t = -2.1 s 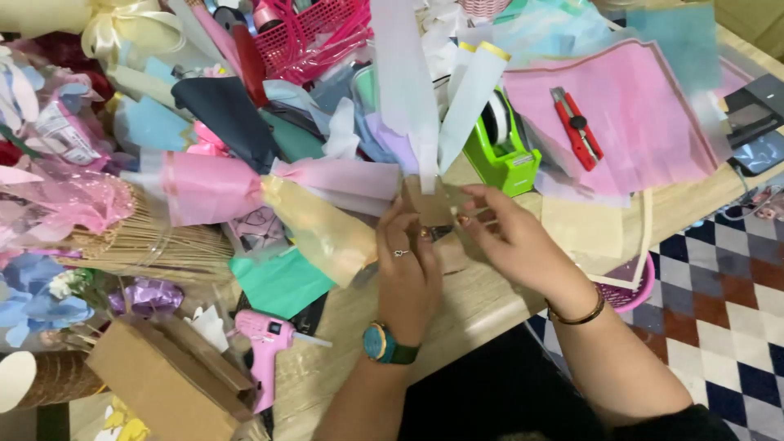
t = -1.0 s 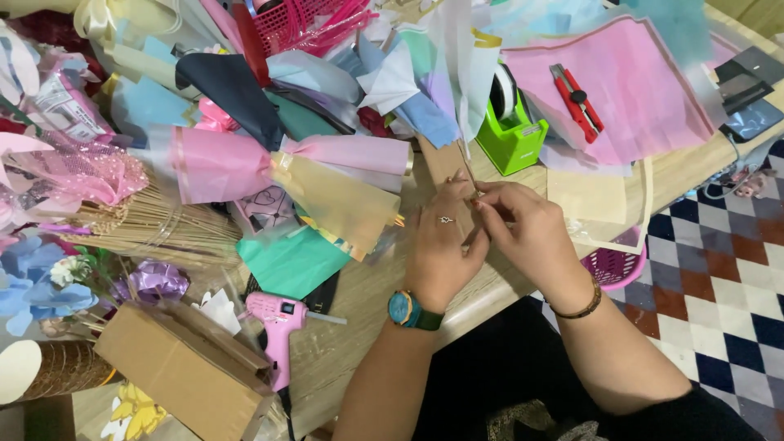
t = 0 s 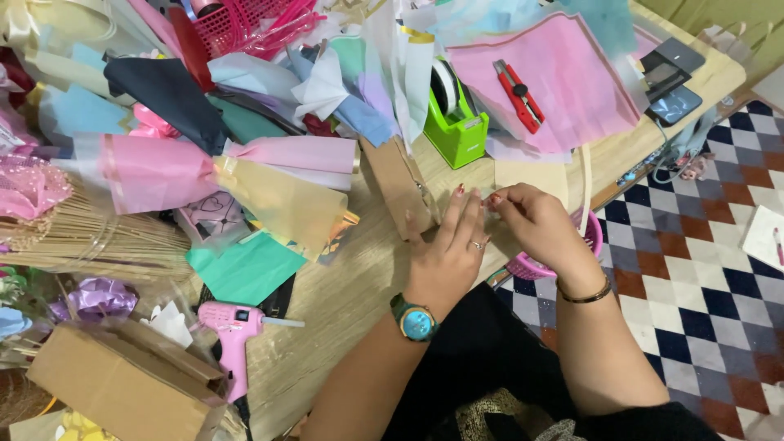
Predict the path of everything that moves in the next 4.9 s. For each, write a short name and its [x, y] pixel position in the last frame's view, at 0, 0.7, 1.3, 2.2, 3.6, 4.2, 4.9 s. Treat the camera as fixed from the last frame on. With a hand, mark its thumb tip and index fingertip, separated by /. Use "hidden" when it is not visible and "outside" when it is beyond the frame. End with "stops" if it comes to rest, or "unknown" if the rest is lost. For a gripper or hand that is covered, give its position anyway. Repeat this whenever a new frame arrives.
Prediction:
cardboard bouquet base with wrapping papers: [382, 145] [382, 145] [386, 153] [395, 159] [419, 198] [417, 203] [422, 205]
white wrapping sheet with gold edge: [416, 83] [416, 83] [426, 61] [362, 73] [440, 106] [437, 114] [382, 110]
left hand: [485, 231]/[483, 206] [496, 234]/[472, 217] [413, 201]/[353, 189] [410, 196]/[355, 160] [426, 201]/[382, 188] [417, 200]/[379, 186] [410, 199]/[384, 175]
right hand: [497, 202]/[489, 203] [490, 207]/[504, 199] [477, 200]/[480, 185] [448, 250]/[428, 188] [439, 169]/[448, 160] [469, 147]/[461, 167] [450, 180]/[445, 176]

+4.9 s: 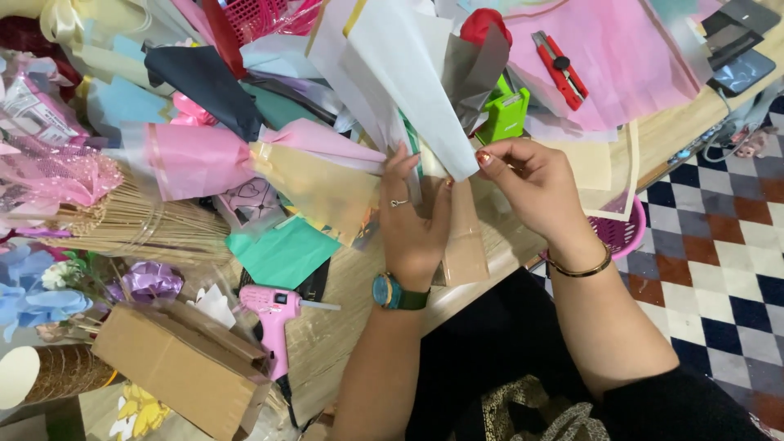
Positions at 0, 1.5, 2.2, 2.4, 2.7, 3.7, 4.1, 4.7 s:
cardboard bouquet base with wrapping papers: [453, 184] [457, 206] [455, 204] [457, 205] [456, 203] [447, 208] stops
white wrapping sheet with gold edge: [410, 86] [350, 156] [353, 157] [362, 158] [354, 159] [337, 176] [336, 177] [337, 168]
left hand: [442, 178]/[413, 154] [447, 185]/[445, 181] [451, 199]/[452, 203] [452, 198]/[456, 203] [447, 186]/[439, 182] [416, 178]/[412, 175] [423, 181]/[425, 174] [430, 170]/[425, 162]
right hand: [482, 157]/[477, 154] [476, 175]/[469, 175] [473, 185]/[466, 190] [478, 183]/[469, 189] [463, 179]/[455, 177] [517, 154]/[499, 147] [449, 180]/[444, 182] [462, 192]/[456, 195]

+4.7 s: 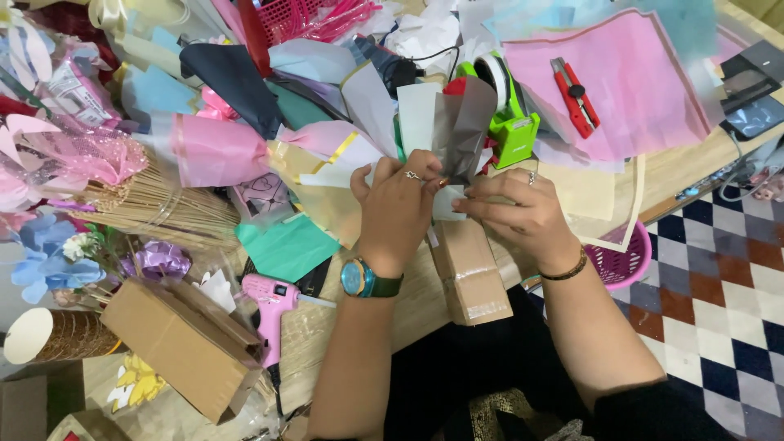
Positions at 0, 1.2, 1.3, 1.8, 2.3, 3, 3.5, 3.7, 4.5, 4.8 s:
cardboard bouquet base with wrapping papers: [456, 223] [444, 213] [444, 213] [444, 213] [444, 213] [444, 213] [424, 218] [425, 233] [544, 294] [544, 294]
white wrapping sheet with gold edge: [349, 172] [343, 165] [344, 157] [370, 168] [370, 168] [366, 158] [310, 179] [313, 190] [395, 181] [419, 170]
left hand: [437, 182]/[434, 174] [418, 166]/[419, 159] [424, 166]/[421, 156] [523, 245]/[523, 217] [526, 272]/[515, 232] [442, 198]/[424, 216] [344, 234]/[355, 244] [340, 252]/[355, 256] [394, 248]/[414, 260] [420, 235]/[436, 250]
right hand: [465, 207]/[459, 210] [520, 200]/[524, 185] [530, 211]/[531, 196] [522, 225]/[522, 202] [525, 209]/[525, 200] [484, 223]/[484, 180] [426, 240]/[423, 181] [425, 239]/[420, 198] [582, 162]/[588, 159] [528, 198]/[527, 198]

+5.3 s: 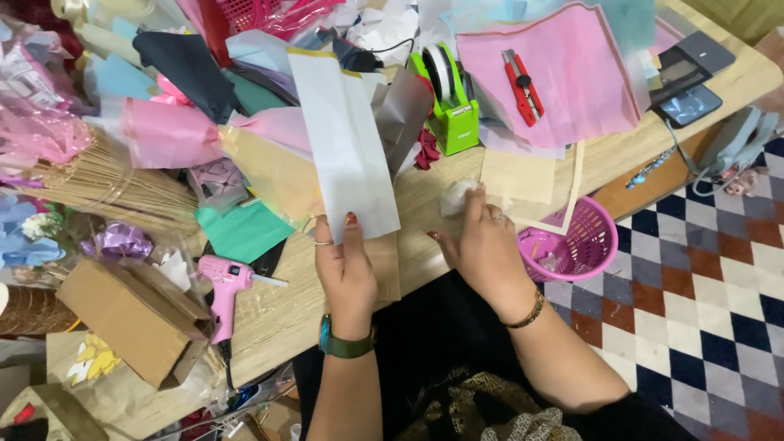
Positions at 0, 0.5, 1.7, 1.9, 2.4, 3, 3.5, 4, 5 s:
cardboard bouquet base with wrapping papers: [385, 247] [385, 247] [385, 247] [385, 247] [399, 133] [265, 166] [280, 186] [294, 192] [288, 192]
white wrapping sheet with gold edge: [345, 145] [384, 180] [518, 80] [527, 72] [505, 82] stops
red utility knife: [523, 87] [523, 87] [588, 43] [574, 20] [515, 70] [501, 79] stops
left hand: [350, 215]/[360, 222] [369, 266]/[373, 240] [503, 117]/[493, 97] [501, 74]/[493, 64] [398, 121]/[363, 95] [337, 184]/[339, 163] [346, 190]/[352, 176] [352, 192]/[354, 180] [354, 187]/[354, 173]
right hand: [435, 236]/[472, 192] [446, 227]/[395, 200] [601, 65]/[592, 74] [571, 70]/[578, 55] [523, 101]/[544, 62] [361, 190]/[355, 156] [362, 196]/[361, 167] stops

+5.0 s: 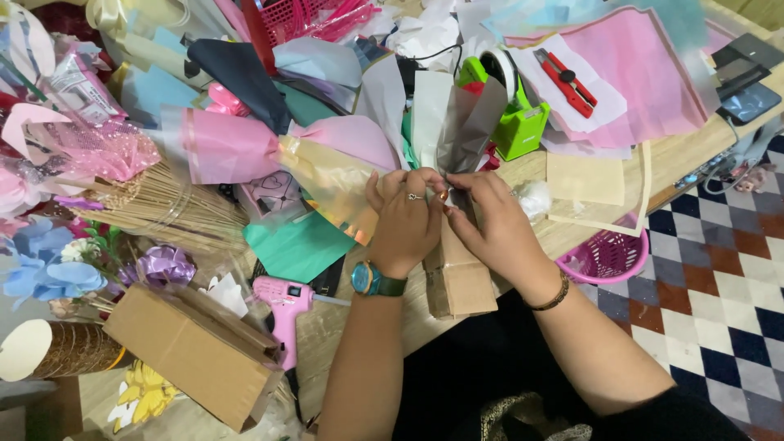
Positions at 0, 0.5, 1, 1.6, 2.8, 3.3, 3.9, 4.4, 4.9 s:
left hand: [438, 196]/[438, 182] [454, 183]/[435, 171] [455, 140]/[431, 152] [471, 139]/[434, 159] [443, 212]/[439, 172] [443, 206]/[438, 188] [436, 205]/[437, 189] [430, 203]/[436, 186] [434, 202]/[422, 181]
right hand: [452, 209]/[449, 179] [448, 213]/[449, 187] [447, 219]/[442, 193] [449, 221]/[447, 197] [449, 189]/[444, 182] [446, 193]/[442, 172] [466, 198]/[469, 192] [482, 191]/[484, 186] [495, 203]/[480, 180]

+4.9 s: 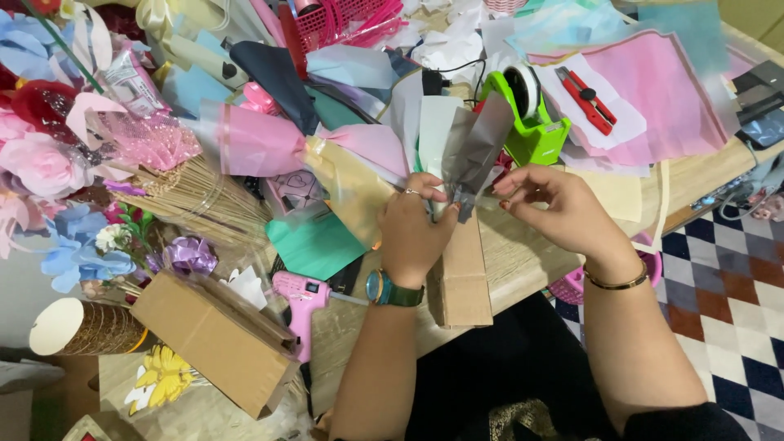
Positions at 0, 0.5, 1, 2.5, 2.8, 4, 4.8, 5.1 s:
left hand: [451, 208]/[441, 187] [454, 205]/[441, 191] [449, 205]/[442, 193] [452, 203]/[443, 193] [456, 206]/[448, 191] [449, 203]/[445, 197] [441, 200]/[437, 192] [431, 191]/[432, 180]
right hand: [511, 211]/[498, 188] [463, 206]/[468, 175] [476, 200]/[474, 194] [481, 194]/[456, 176] [469, 198]/[466, 194] [485, 196]/[476, 184] [480, 212]/[478, 194] [486, 201]/[487, 182]

